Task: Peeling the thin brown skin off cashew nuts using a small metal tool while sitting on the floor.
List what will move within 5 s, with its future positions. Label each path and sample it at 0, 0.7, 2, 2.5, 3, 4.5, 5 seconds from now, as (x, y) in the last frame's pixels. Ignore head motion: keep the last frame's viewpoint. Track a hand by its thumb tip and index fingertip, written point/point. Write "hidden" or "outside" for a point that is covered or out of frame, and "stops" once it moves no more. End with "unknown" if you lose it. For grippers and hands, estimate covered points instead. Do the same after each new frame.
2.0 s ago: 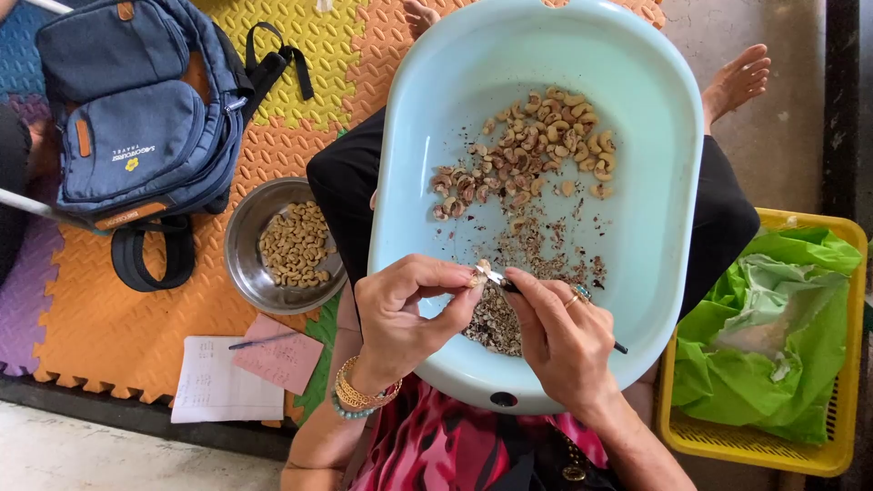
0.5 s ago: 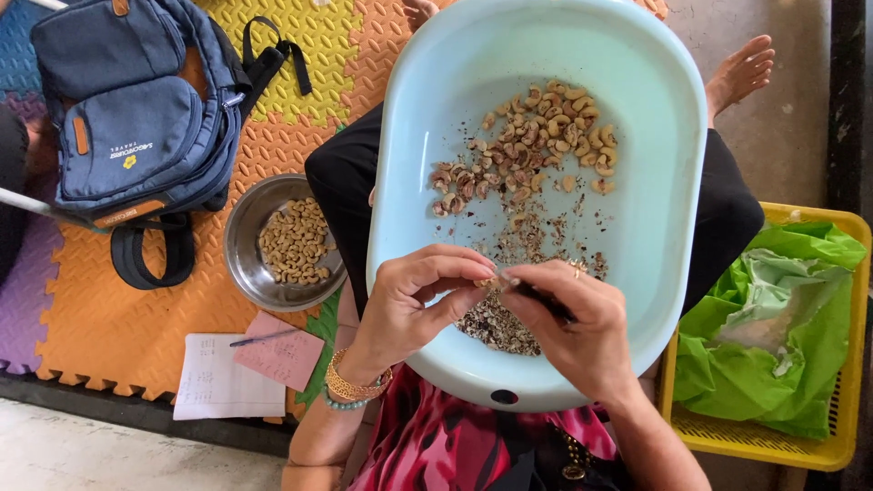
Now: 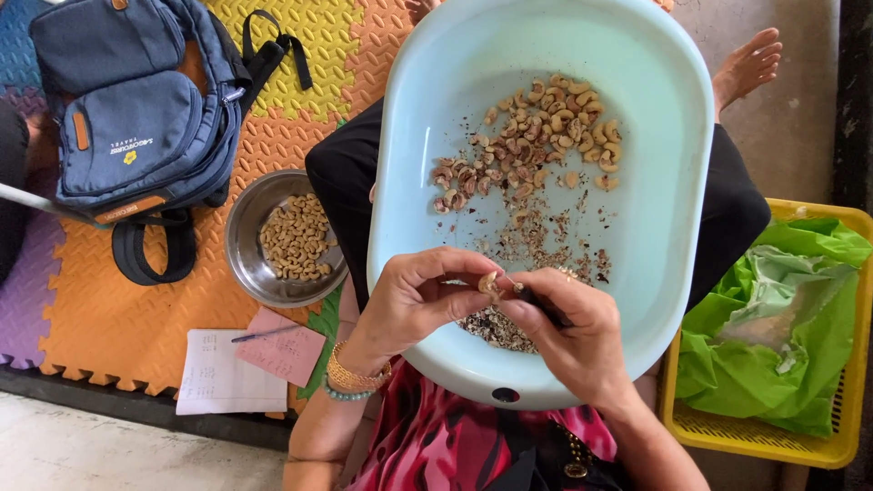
small black-handled peeling knife: (551, 310) (563, 307) (568, 300) (559, 304) (561, 306) (554, 298) (557, 295)
right hand: (506, 304)/(501, 287) (524, 305)/(511, 291) (537, 289)/(525, 274) (522, 295)/(508, 283) (520, 300)/(509, 287) (520, 286)/(514, 274) (530, 280)/(523, 271)

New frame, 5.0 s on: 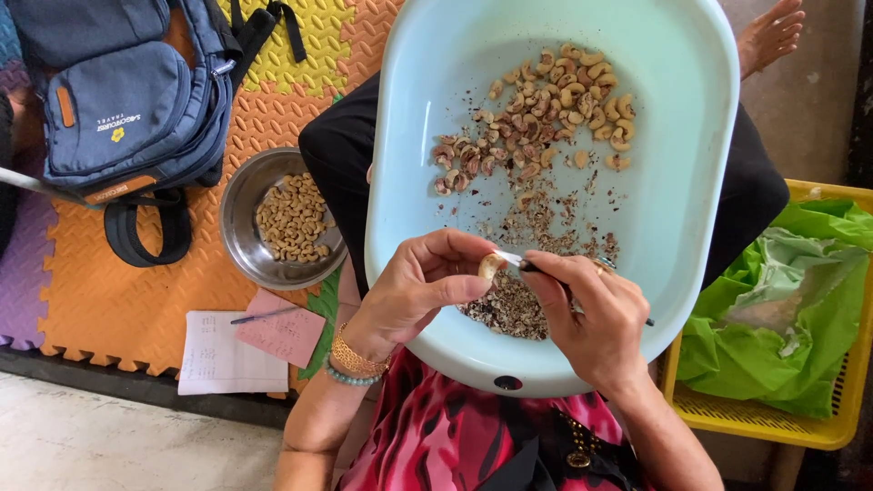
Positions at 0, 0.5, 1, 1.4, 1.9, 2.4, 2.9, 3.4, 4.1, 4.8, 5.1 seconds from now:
cashew nut: (488, 266) (497, 267) (505, 258) (501, 250) (505, 255) (500, 255) (504, 260) (502, 252) (498, 246) (494, 241) (494, 239)
left hand: (487, 287)/(493, 251) (492, 272)/(508, 244) (490, 275)/(504, 246) (485, 259)/(502, 231) (494, 274)/(506, 241) (496, 268)/(500, 243) (500, 273)/(508, 245) (489, 266)/(497, 236) (483, 256)/(494, 232) stops
right hand: (536, 268)/(529, 258) (517, 271)/(517, 256) (520, 260)/(516, 249) (528, 254)/(521, 244) (517, 257)/(521, 243) (512, 258)/(513, 246) (523, 262)/(518, 249) (526, 264)/(512, 253) (523, 264)/(509, 257) (527, 272)/(515, 252) (527, 271)/(515, 253)

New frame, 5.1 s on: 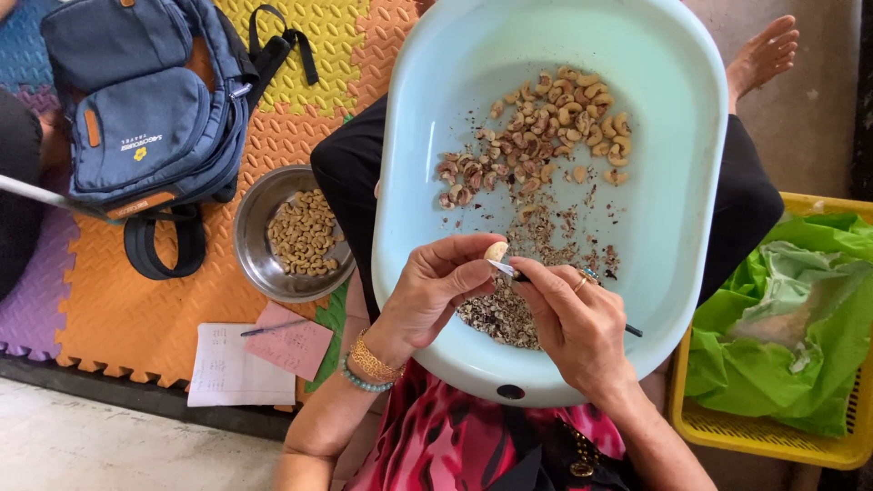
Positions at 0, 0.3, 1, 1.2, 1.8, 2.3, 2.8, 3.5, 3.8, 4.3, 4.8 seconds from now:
small black-handled peeling knife: (557, 293) (558, 293) (565, 295) (564, 297) (565, 292) (561, 298) (574, 290) (572, 301) (583, 300) (575, 303) (583, 292)
cashew nut: (495, 251) (497, 250) (496, 254) (494, 256) (491, 263) (488, 252) (496, 266) (493, 266) (496, 269) (497, 263) (491, 265)
left hand: (488, 265)/(495, 240) (488, 265)/(493, 240) (488, 268)/(493, 245) (487, 272)/(492, 247) (491, 276)/(492, 250) (486, 269)/(491, 246) (491, 281)/(500, 261) (486, 281)/(491, 261) (488, 281)/(496, 262) (487, 281)/(496, 260) (483, 278)/(489, 257)
right hand: (527, 281)/(515, 264) (528, 280)/(516, 260) (537, 279)/(522, 264) (533, 282)/(519, 265) (533, 273)/(521, 255) (527, 282)/(517, 265) (544, 272)/(536, 254) (533, 288)/(523, 271) (547, 283)/(537, 264) (531, 289)/(530, 269) (557, 273)/(544, 256)

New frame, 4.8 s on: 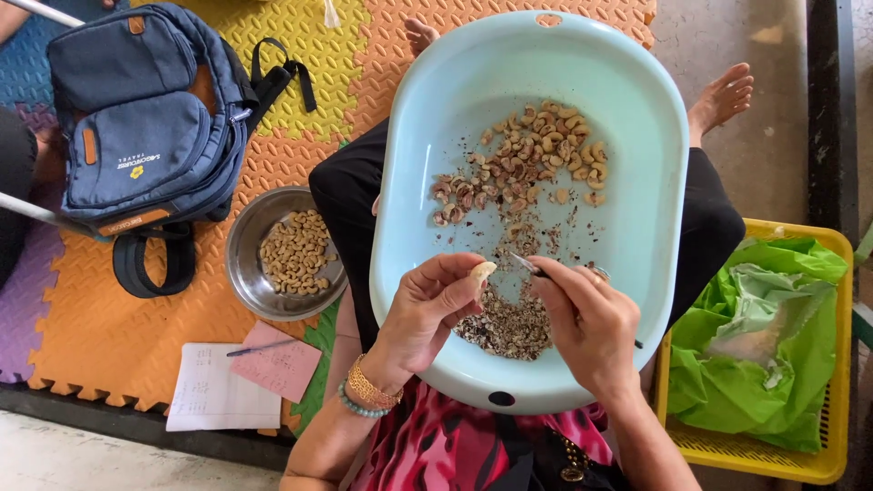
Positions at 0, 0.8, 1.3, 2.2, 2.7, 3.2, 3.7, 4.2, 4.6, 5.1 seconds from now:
small black-handled peeling knife: (566, 293) (541, 291) (621, 273) (659, 276) (644, 259) (587, 262) (569, 283) stops
cashew nut: (482, 271) (490, 292) (274, 228) hidden hidden hidden hidden hidden hidden hidden
cashew nut: hidden hidden hidden hidden (567, 170) (541, 253) (518, 247) (511, 245) (503, 249) (485, 263)
left hand: (474, 283)/(480, 265) (485, 306)/(490, 273) (276, 238)/(273, 220) (547, 150)/(556, 135) (561, 174)/(558, 186) (539, 265)/(547, 250) (515, 253)/(526, 232) (505, 257)/(514, 234) (500, 262)/(504, 240) (482, 268)/(485, 250)
right hand: (542, 276)/(530, 261) (503, 283)/(497, 272) (611, 259)/(603, 242) (653, 263)/(641, 247) (622, 244)/(624, 227) (550, 252)/(551, 247) (547, 271)/(534, 249) (539, 269)/(528, 249) (537, 271)/(525, 253) (526, 260)/(515, 242)

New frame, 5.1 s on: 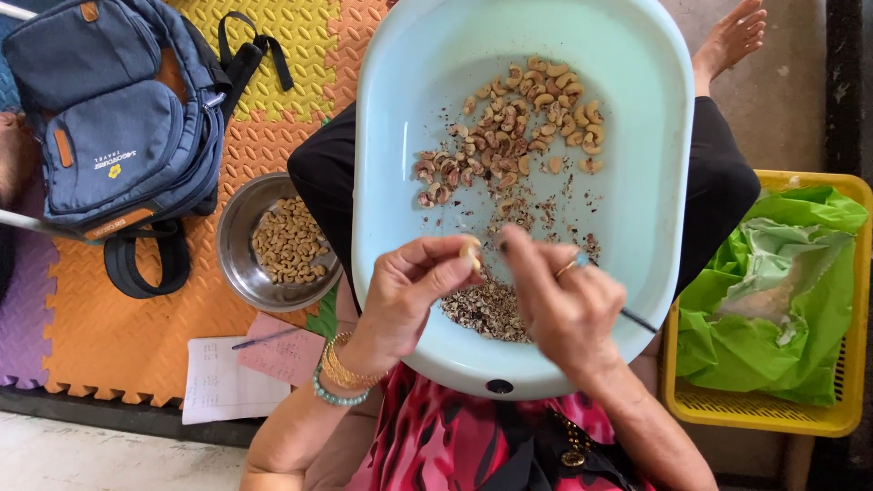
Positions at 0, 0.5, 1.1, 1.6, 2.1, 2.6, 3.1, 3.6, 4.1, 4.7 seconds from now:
small black-handled peeling knife: (562, 277) (541, 281) (548, 284) (545, 290) (550, 289) (556, 287) (549, 292) stops
cashew nut: (472, 254) (467, 247) (468, 258) (471, 261) (473, 263) (475, 265) (473, 270) stops
left hand: (468, 260)/(472, 239) (468, 261)/(465, 236) (460, 265)/(471, 247) (459, 266)/(472, 246) (462, 271)/(472, 250) (464, 273)/(476, 256) (459, 275)/(475, 256) (461, 277)/(477, 258) stops
right hand: (516, 250)/(502, 231) (506, 264)/(490, 244) (514, 274)/(498, 257) (511, 282)/(495, 269) (514, 279)/(499, 260) (520, 273)/(497, 254) (518, 287)/(503, 273) (512, 291)/(500, 280) stops

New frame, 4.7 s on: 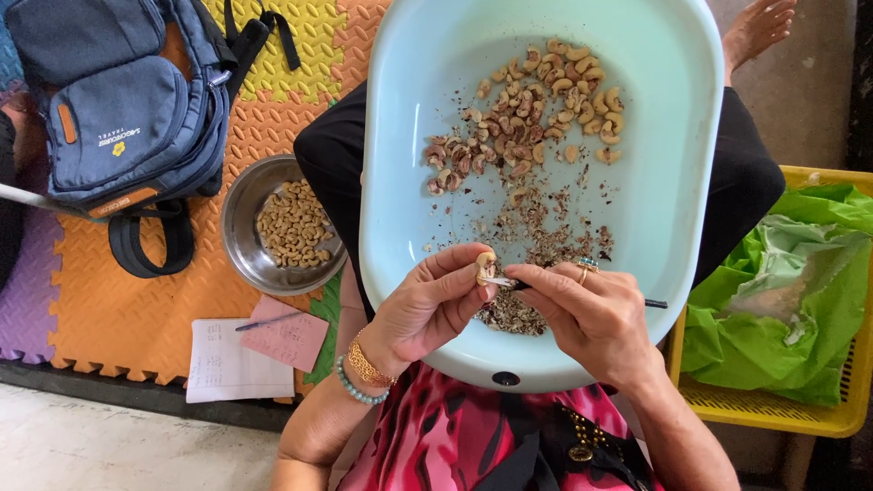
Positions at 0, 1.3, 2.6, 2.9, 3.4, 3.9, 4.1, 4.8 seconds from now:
small black-handled peeling knife: (566, 291) (565, 281) (549, 300) (550, 303) (549, 303) (546, 301) stops
left hand: (472, 273)/(486, 252) (471, 274)/(487, 255) (479, 286)/(478, 251) (479, 288)/(476, 257) (480, 288)/(475, 259) (479, 295)/(474, 266) stops
right hand: (526, 285)/(512, 272) (532, 274)/(511, 250) (522, 297)/(502, 278) (520, 299)/(502, 282) (520, 297)/(502, 282) (513, 297)/(493, 281) (510, 299)/(491, 281) (511, 295)/(500, 275)

